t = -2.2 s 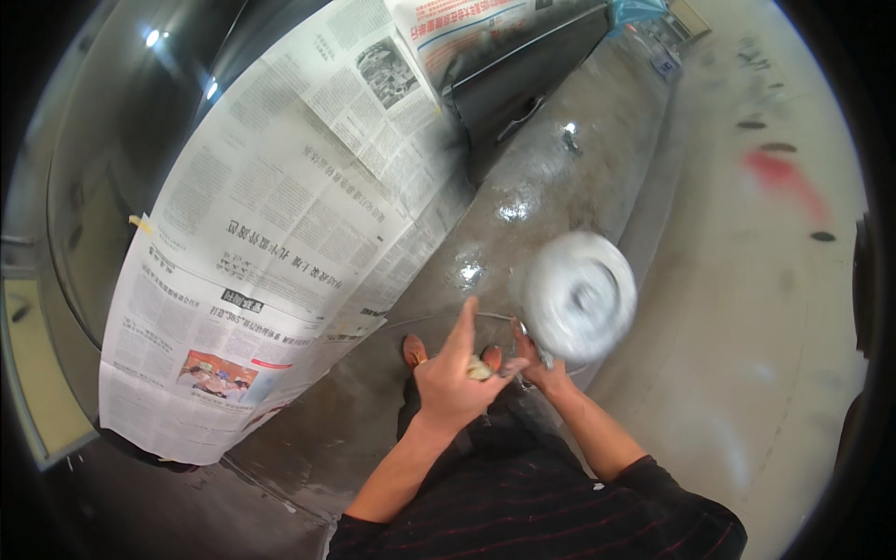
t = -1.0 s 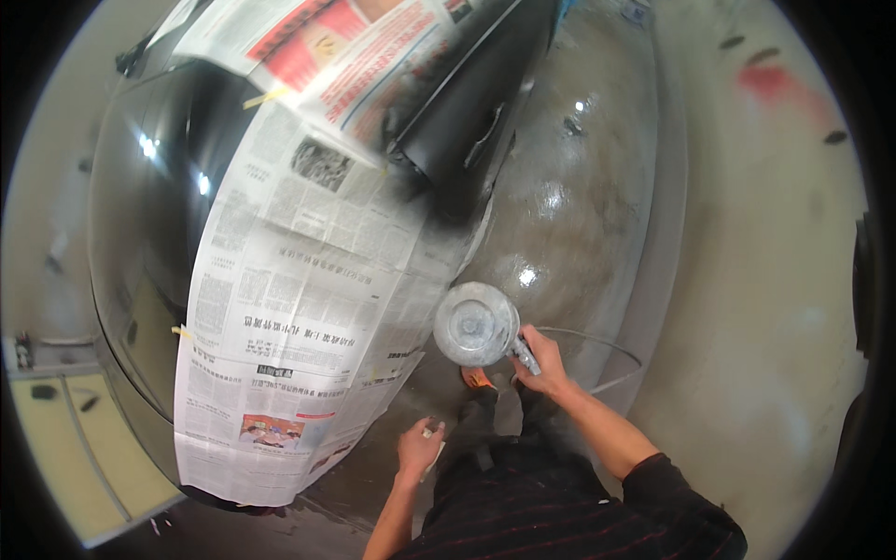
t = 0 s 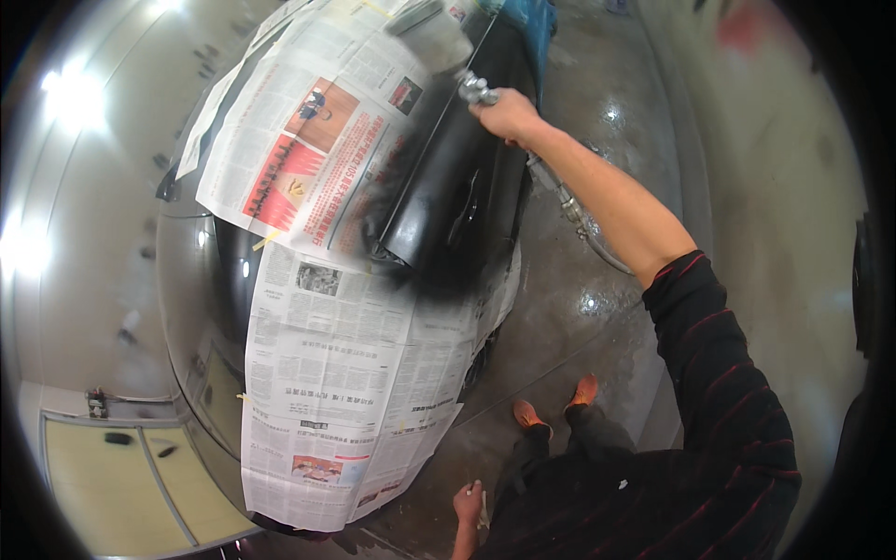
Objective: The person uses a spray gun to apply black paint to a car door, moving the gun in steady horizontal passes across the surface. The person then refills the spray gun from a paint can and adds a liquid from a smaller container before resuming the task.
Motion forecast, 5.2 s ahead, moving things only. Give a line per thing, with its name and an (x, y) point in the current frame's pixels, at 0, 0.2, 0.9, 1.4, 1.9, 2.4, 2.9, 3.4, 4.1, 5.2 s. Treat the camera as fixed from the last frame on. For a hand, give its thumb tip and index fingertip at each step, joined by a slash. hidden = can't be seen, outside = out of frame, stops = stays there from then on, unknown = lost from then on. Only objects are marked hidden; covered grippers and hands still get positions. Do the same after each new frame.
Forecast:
metal paint spray gun: (451, 59) (462, 82) (562, 278) (571, 381) (582, 251) (587, 64) (569, 15) (606, 43) (615, 5) outside
round gray spray gun lid: (414, 14) (430, 33) (578, 247) (634, 373) (674, 184) outside outside outside outside outside
yellow wiping cloth: (483, 511) (482, 524) (463, 494) (513, 438) (607, 294) (619, 115) (587, 42) hidden hidden hidden
gray air hose: (605, 252) (603, 277) (643, 324) (710, 325) (721, 298) (730, 204) (694, 167) (691, 108) hidden hidden
left hand: (477, 482)/(475, 486) (484, 504)/(481, 509) (467, 464)/(459, 465) (590, 378)/(582, 345) (596, 228)/(592, 227) (598, 60)/(594, 73) (572, 7)/(573, 18) (615, 47)/(611, 43) (625, 8)/(617, 5) outside
right hand: (469, 108)/(483, 119) (481, 140)/(491, 145) (566, 317)/(575, 295) (598, 403)/(589, 366) (662, 340)/(670, 306) (668, 219)/(674, 208) (688, 170)/(690, 170) (663, 108)/(664, 112) outside outside

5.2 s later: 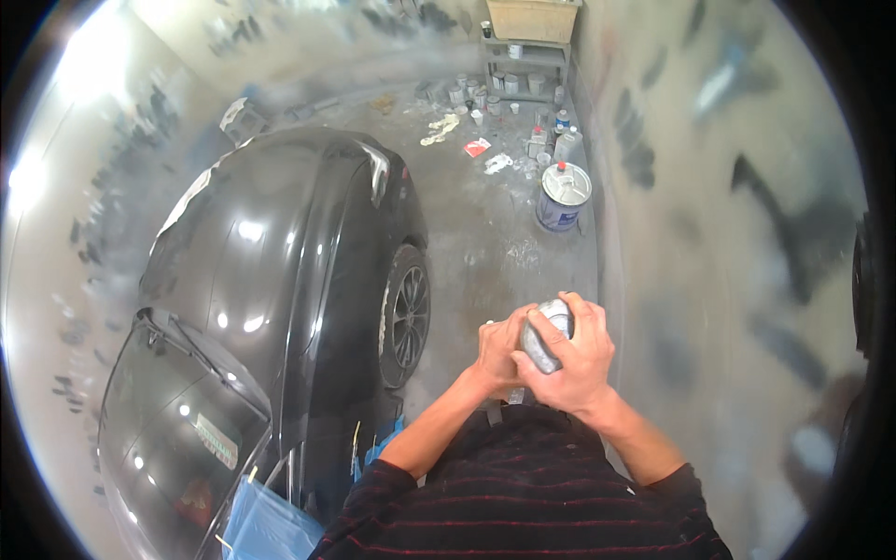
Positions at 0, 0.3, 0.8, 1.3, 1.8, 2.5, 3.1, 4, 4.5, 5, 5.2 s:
metal paint spray gun: (536, 353) (544, 227) (498, 73) (426, 29) (415, 42) (430, 55) (449, 78) (479, 94) (490, 80) (490, 85) (495, 90)
round gray spray gun lid: (550, 329) (549, 176) (494, 27) (510, 69) (516, 126) (513, 114) (548, 114) (542, 106) stops
yellow wiping cloth: hidden hidden hidden hidden hidden hidden hidden (450, 66) outside hidden hidden
left hand: (550, 359)/(537, 313) (558, 231)/(547, 184) (505, 77)/(509, 50) (433, 35)/(424, 19) (422, 49)/(413, 36) (426, 59)/(432, 49) (446, 85)/(455, 76) (455, 65)/(460, 60) outside unknown
right hand: (522, 361)/(534, 320) (544, 207)/(534, 170) (512, 35)/(481, 31) (528, 58)/(509, 63) (529, 122)/(520, 134) (523, 111)/(518, 121) (549, 115)/(549, 121) (466, 101)/(472, 96) (466, 87)/(467, 89) (466, 90)/(469, 92) (472, 95)/(474, 98)

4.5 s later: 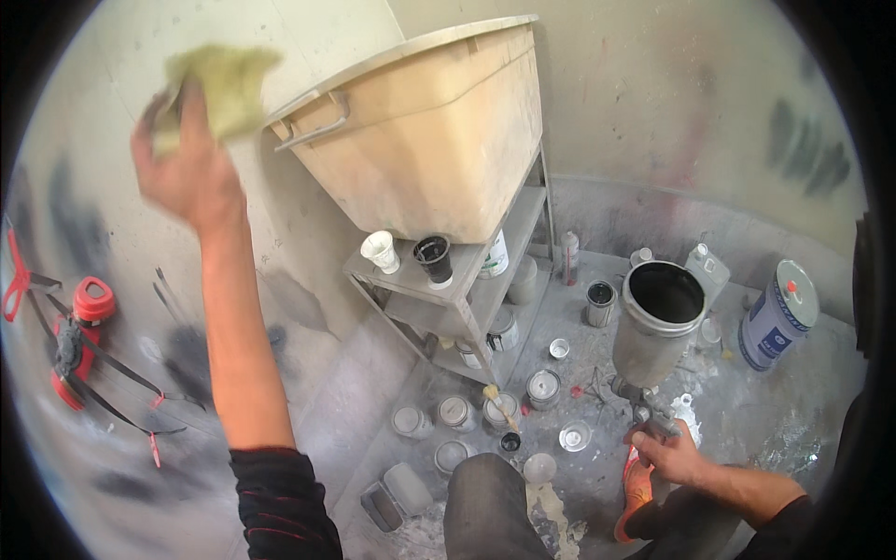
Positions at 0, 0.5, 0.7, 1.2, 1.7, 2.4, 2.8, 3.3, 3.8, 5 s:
metal paint spray gun: (651, 350) (682, 358) (706, 348) (703, 359) (678, 379) (639, 381) (642, 385) (673, 369) (708, 342) (693, 324)
clear plastic cup: (511, 444) (511, 444) (511, 444) (508, 445) (488, 451) (556, 415) (574, 419) (613, 410) (646, 389) (627, 385)
black-stained cone paint strainer: (511, 441) (511, 441) (511, 441) (509, 442) (488, 448) (560, 411) (577, 416) (616, 408) (649, 386) (632, 382)
right hand: (636, 437)/(632, 439) (655, 440)/(649, 433) (676, 424)/(669, 423) (678, 426)/(675, 425) (668, 439)/(669, 429) (694, 390)/(681, 357) (705, 380)/(692, 355) (735, 344)/(720, 323) (779, 303)/(764, 290) (757, 276)/(738, 266)

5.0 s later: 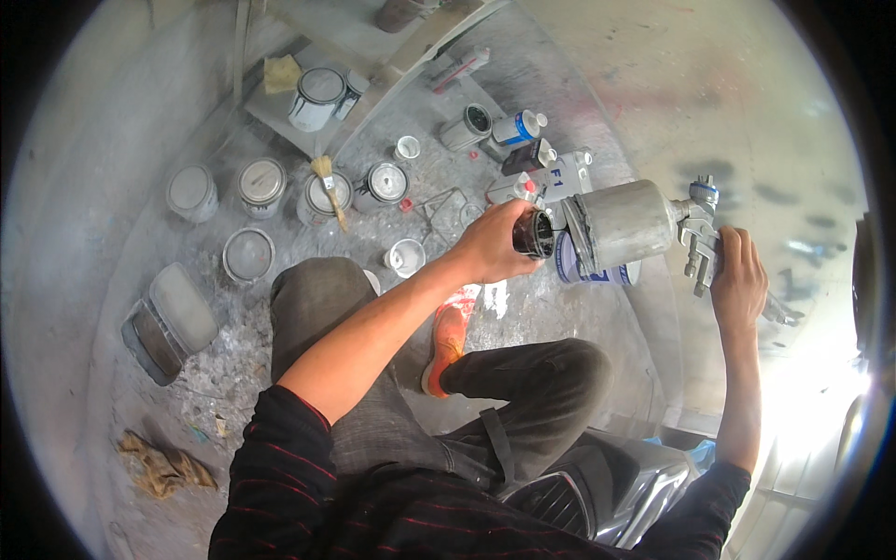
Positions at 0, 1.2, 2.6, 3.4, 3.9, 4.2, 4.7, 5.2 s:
metal paint spray gun: (647, 227) (650, 223) (661, 214) (642, 218) (618, 221) (564, 224) (522, 212) (512, 208)
clear plastic cup: (528, 234) (544, 236) (538, 226) (534, 228) (509, 219) (448, 170) (415, 189) (422, 210)
black-stained cone paint strainer: (535, 234) (551, 234) (545, 226) (541, 228) (516, 217) (457, 164) (417, 186) (423, 208)
left hand: (538, 262)/(533, 218) (555, 268)/(559, 213) (550, 261)/(547, 202) (547, 264)/(548, 203) (523, 249)/(525, 201) (469, 200)/(462, 152) (430, 220)/(415, 160) (431, 243)/(424, 177)
right hand: (726, 246)/(724, 229) (728, 245)/(724, 223) (735, 246)/(733, 229) (717, 246)/(715, 229) (695, 242)/(691, 223) (602, 272)/(602, 252) (463, 268)/(460, 263) (447, 253)/(450, 245)

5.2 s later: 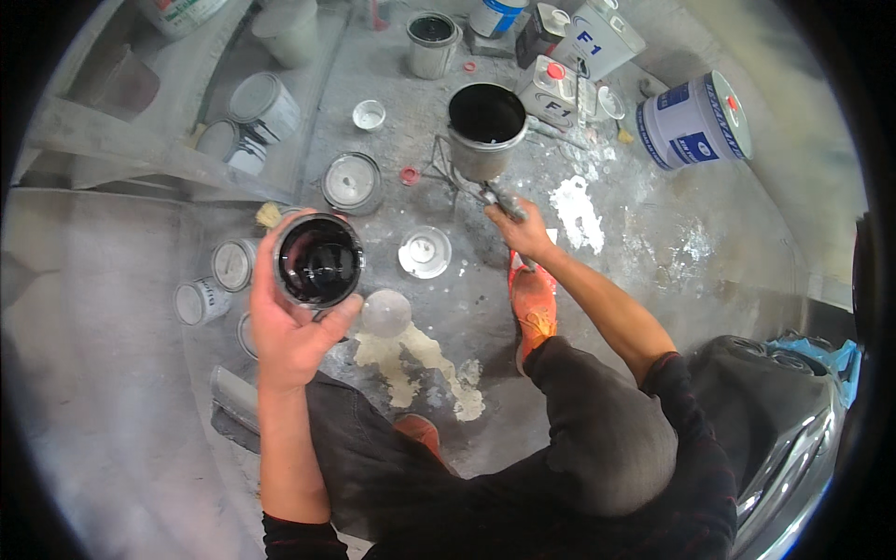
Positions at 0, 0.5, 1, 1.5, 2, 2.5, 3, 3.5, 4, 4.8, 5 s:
clear plastic cup: (318, 265) (338, 256) (368, 259) (393, 258) (366, 259) (389, 248) (431, 225) (418, 249) (347, 235) (166, 367) (166, 391)
black-stained cone paint strainer: (318, 260) (340, 249) (365, 255) (389, 252) (364, 254) (394, 241) (432, 222) (415, 249) (359, 229) (294, 133) (292, 144)
left hand: (355, 302)/(302, 212) (376, 292)/(329, 206) (401, 298)/(356, 203) (423, 300)/(382, 205) (398, 298)/(359, 207) (421, 280)/(379, 199) (453, 268)/(412, 185) (472, 278)/(399, 209) (402, 253)/(315, 195) (195, 347)/(145, 340) (198, 371)/(144, 362)
right hand: (485, 213)/(489, 197) (485, 214)/(495, 200) (490, 218)/(500, 211) (479, 209)/(489, 196) (521, 234)/(521, 216) (539, 217)/(545, 191) (435, 276)/(411, 191) (423, 305)/(408, 212) (413, 269)/(367, 137) (298, 150)/(289, 107) (291, 162)/(278, 128)

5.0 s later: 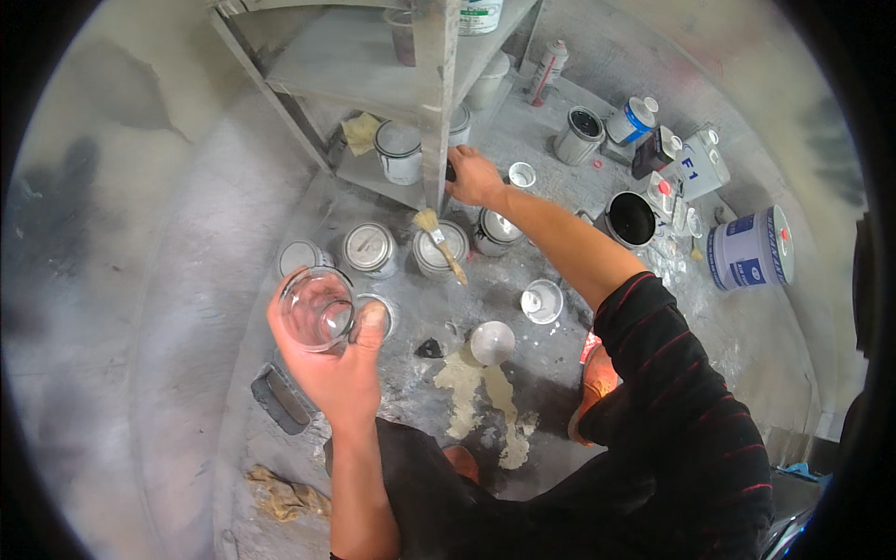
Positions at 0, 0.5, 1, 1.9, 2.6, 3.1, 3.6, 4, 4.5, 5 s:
clear plastic cup: (318, 308) (335, 301) (423, 253) (499, 241) (630, 352) (655, 343) (621, 365) (628, 371) (631, 381) (619, 389)
tall F1 can with white spout: (697, 165) (697, 165) (697, 165) (697, 165) (725, 172) (766, 264) (698, 300) stops
small white can cap: (710, 137) (710, 137) (710, 137) (710, 137) (745, 150) (796, 238) (727, 289) (724, 289) (727, 303) (580, 332)
left hand: (381, 303)/(299, 270) (397, 302)/(312, 262) (482, 270)/(416, 210) (522, 263)/(488, 197) (646, 366)/(612, 312) (669, 383)/(654, 313) (629, 400)/(632, 342) (633, 403)/(640, 346) (636, 413)/(645, 354) (624, 419)/(636, 363)
right hand: (446, 184)/(445, 150) (452, 186)/(450, 153) (603, 348)/(590, 300) (698, 239)/(720, 219) (724, 170)/(745, 150) (767, 275)/(786, 240) (701, 316)/(728, 291) (709, 295)/(716, 296) (704, 329)/(711, 309) (573, 358)/(576, 341)

